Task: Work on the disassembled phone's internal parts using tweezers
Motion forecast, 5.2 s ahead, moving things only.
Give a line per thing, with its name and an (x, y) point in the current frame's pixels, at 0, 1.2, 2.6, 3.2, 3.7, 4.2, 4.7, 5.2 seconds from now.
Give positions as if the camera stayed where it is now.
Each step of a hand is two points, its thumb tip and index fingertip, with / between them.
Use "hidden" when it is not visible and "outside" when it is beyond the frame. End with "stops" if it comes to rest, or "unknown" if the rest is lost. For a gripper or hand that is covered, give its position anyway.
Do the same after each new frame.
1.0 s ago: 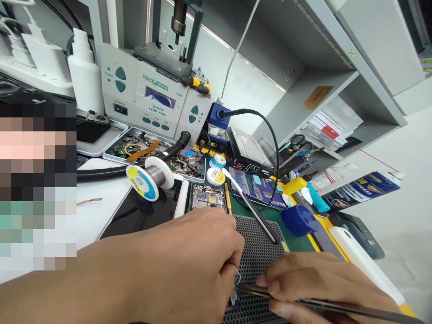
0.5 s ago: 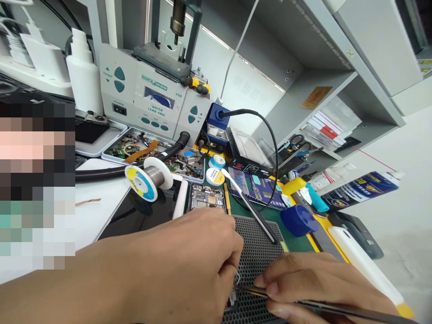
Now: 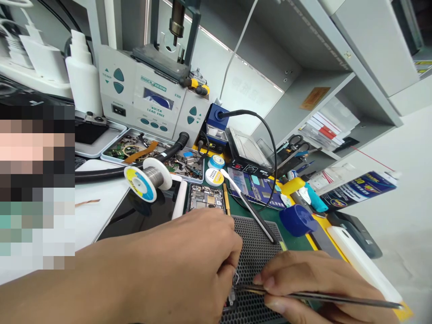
metal tweezers: hidden (299, 273) (309, 280) (282, 246) (290, 236) (349, 270) (301, 248) (294, 257)
left hand: (229, 276)/(228, 285) (229, 275)/(226, 286) (217, 267)/(227, 284) (218, 276)/(234, 277) (249, 244)/(241, 262) (287, 288)/(256, 317) (235, 267)/(242, 283) (224, 271)/(232, 295)

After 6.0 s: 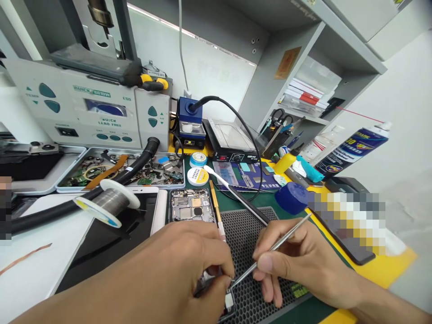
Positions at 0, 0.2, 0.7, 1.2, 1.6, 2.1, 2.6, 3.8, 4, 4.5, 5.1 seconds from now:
metal tweezers: (271, 250) (271, 251) (274, 254) (280, 256) (287, 262) (289, 265) (290, 266) (290, 267) (293, 270) (299, 277) (295, 273)
left hand: (223, 272)/(229, 292) (235, 271)/(235, 279) (208, 270)/(216, 300) (209, 272)/(214, 299) (209, 273)/(208, 303) (210, 273)/(209, 304) (212, 275)/(214, 305) (211, 280)/(212, 309) (210, 278)/(211, 309) (216, 274)/(213, 303) (211, 277)/(212, 305)
right hand: (257, 262)/(258, 264) (257, 263)/(257, 265) (256, 269)/(258, 269) (257, 286)/(260, 276) (260, 283)/(262, 286) (261, 282)/(261, 284) (260, 286)/(262, 290) (262, 283)/(264, 289) (261, 289)/(262, 286) (259, 293)/(261, 296) (259, 288)/(258, 287)

